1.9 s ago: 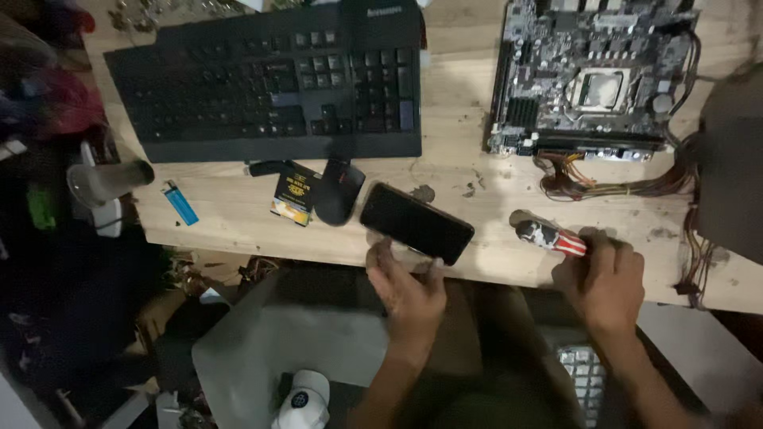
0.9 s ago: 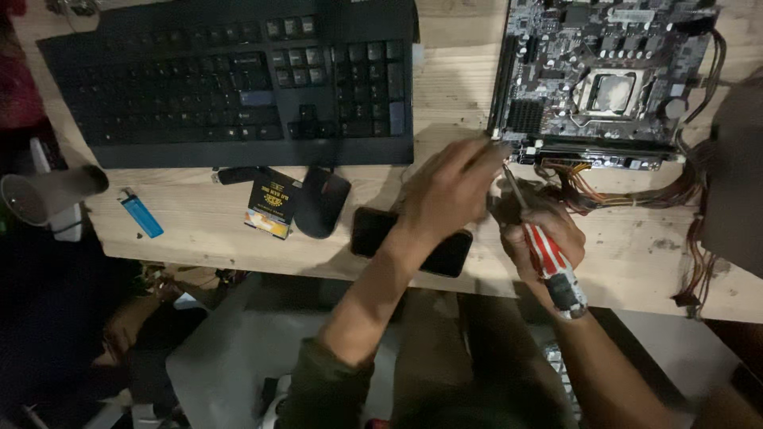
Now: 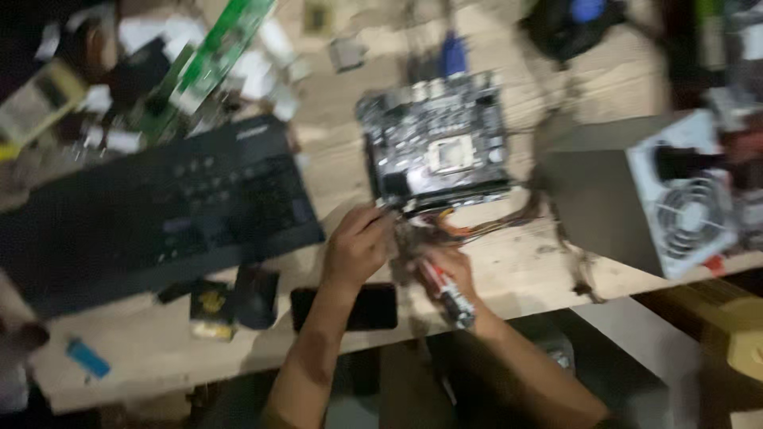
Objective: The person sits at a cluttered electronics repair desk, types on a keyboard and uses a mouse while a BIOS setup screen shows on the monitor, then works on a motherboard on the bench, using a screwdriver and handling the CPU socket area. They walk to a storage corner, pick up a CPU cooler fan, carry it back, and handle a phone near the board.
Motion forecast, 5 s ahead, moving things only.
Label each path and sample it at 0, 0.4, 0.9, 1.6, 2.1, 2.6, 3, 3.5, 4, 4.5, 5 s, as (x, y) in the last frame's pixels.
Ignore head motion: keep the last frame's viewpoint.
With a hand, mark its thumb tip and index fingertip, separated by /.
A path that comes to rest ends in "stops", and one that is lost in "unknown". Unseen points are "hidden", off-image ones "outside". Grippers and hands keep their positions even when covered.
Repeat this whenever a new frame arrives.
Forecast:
red and white screwdriver: (441, 284) (427, 290) (426, 302) (442, 276) (447, 261) (450, 251) (454, 252) (451, 258) (452, 248) (449, 234) (454, 231)
left hand: (384, 228)/(391, 214) (377, 232)/(381, 221) (375, 237)/(379, 226) (391, 215)/(388, 204) (265, 342)/(256, 336) (276, 299)/(275, 301) (275, 303)/(273, 307) (275, 300)/(271, 306) (270, 297)/(266, 306) (227, 281)/(195, 282) (264, 213)/(204, 169)
right hand: (416, 265)/(416, 253) (394, 273)/(399, 260) (395, 283)/(391, 266) (463, 286)/(451, 260) (460, 270)/(457, 241) (468, 259)/(460, 234) (467, 265)/(467, 233) (460, 275)/(464, 239) (464, 261)/(463, 230) (462, 250)/(464, 224) (466, 244)/(466, 216)

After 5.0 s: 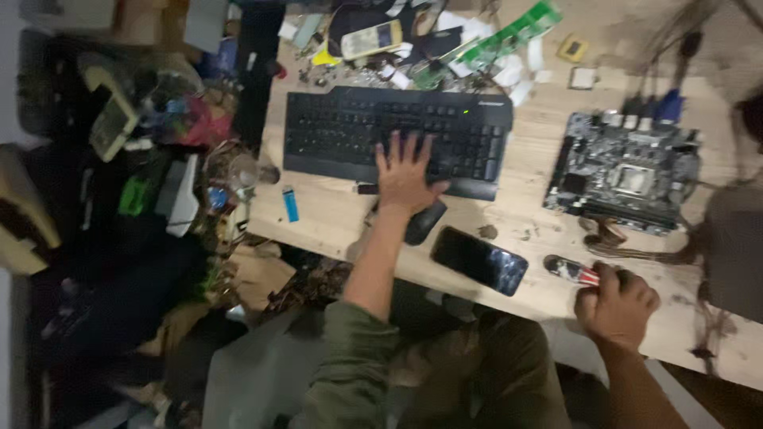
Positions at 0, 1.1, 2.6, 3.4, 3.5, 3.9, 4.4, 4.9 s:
red and white screwdriver: (584, 274) hidden hidden (562, 297) stops
left hand: (445, 184)/(426, 135) (317, 191)/(285, 192) (304, 213)/(293, 225) (302, 225)/(283, 237) (305, 221)/(288, 234) (301, 211)/(282, 225) stops
right hand: (589, 292)/(600, 269) (534, 223)/(544, 200) (428, 177)/(435, 137) (421, 186)/(423, 156) (421, 181)/(424, 152) (421, 170)/(417, 128) (416, 168)/(424, 121) (420, 164)/(426, 121)

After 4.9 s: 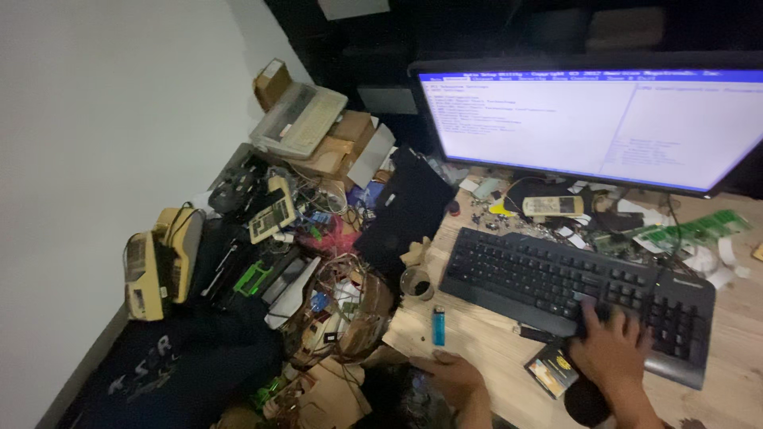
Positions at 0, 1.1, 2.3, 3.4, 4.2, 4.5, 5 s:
left hand: (437, 353)/(409, 363) (437, 358)/(410, 367) outside/(565, 402) outside outside outside outside
right hand: (575, 342)/(589, 300) (568, 337)/(593, 300) outside outside outside outside outside

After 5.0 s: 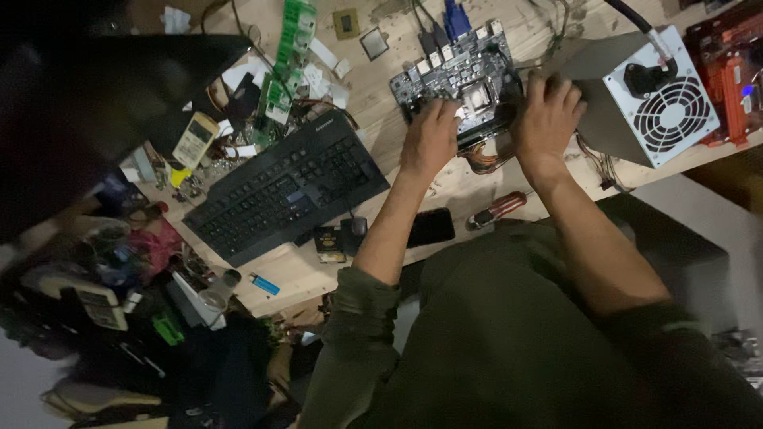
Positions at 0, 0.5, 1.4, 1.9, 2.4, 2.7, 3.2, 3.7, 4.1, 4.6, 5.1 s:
square CPU chip with gray paste: (477, 98) hidden hidden hidden (419, 256) (476, 338) (547, 350) hidden hidden hidden hidden
left hand: (458, 117)/(456, 96) (477, 99)/(511, 82) (394, 127)/(427, 113) (387, 121)/(405, 99) (410, 235)/(405, 234) (468, 326)/(470, 322) (435, 332)/(440, 322) (410, 332)/(409, 324) (473, 272)/(479, 253) (369, 74)/(359, 59) (384, 57)/(369, 34)
right hand: (529, 100)/(534, 72) (539, 140)/(562, 118) (520, 310)/(542, 302) (509, 366)/(526, 365) (468, 338)/(478, 318) (461, 337)/(465, 327) (531, 345)/(536, 346) (487, 337)/(498, 330) (501, 334)/(504, 322) (600, 305)/(603, 294) (600, 289)/(598, 271)

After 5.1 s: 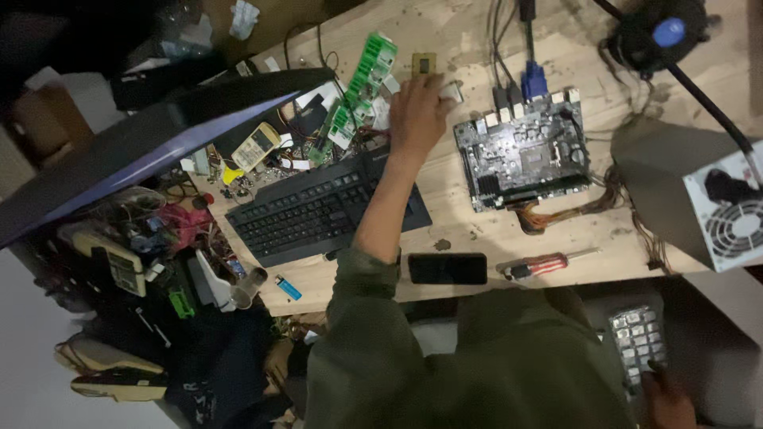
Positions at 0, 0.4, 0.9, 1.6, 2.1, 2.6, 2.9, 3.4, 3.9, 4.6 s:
square CPU chip with gold underside: (423, 64) (433, 55) (449, 94) (483, 179) (533, 270) (535, 245) (536, 180) hidden hidden hidden
left hand: (452, 101)/(441, 76) (422, 64)/(428, 29) (436, 56)/(446, 32) (478, 172)/(496, 174) (519, 268)/(515, 244) (542, 257)/(530, 210) (533, 188)/(533, 154) (538, 168)/(537, 141) (539, 172)/(537, 143) (528, 170)/(547, 147)
right hand: (633, 368)/(633, 348) (641, 350)/(648, 352) (650, 349)/(657, 347) (617, 290)/(624, 269) (537, 289)/(553, 257) (544, 265)/(550, 233) (576, 240)/(597, 213) (590, 229)/(602, 212) (587, 225)/(598, 207) (588, 202)/(597, 185)

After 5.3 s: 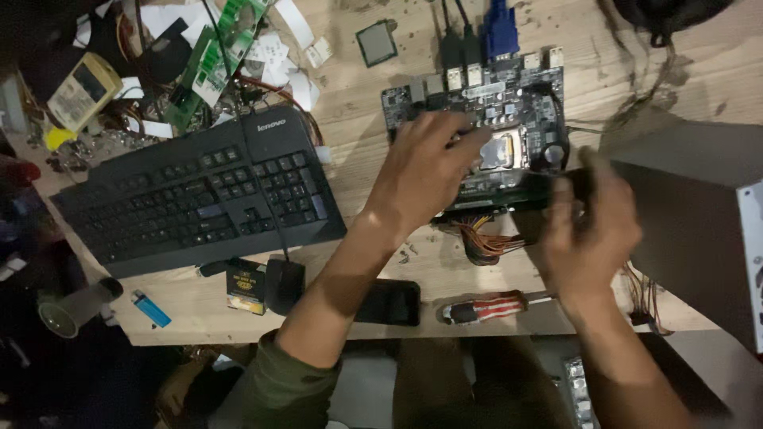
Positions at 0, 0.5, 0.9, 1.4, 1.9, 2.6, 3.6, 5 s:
black smartphone: (379, 302) (379, 302) (379, 302) (379, 302) (379, 302) (383, 292) (410, 295) (410, 295)
red and white screwdriver: (495, 306) (495, 306) (495, 306) (495, 306) (495, 306) (485, 299) (479, 321) (484, 290)
left hand: (471, 159)/(488, 132) (461, 159)/(477, 130) (468, 159)/(477, 130) (474, 156)/(483, 133) (425, 310)/(424, 288) (371, 316)/(359, 265) (425, 225)/(431, 206) (422, 224)/(427, 206)
right hand: (562, 179)/(580, 158) (507, 200)/(508, 186) (492, 185)/(528, 139) (506, 220)/(525, 206) (762, 212)/(757, 211) (520, 292)/(514, 263) (457, 292)/(469, 277) (452, 265)/(464, 249)

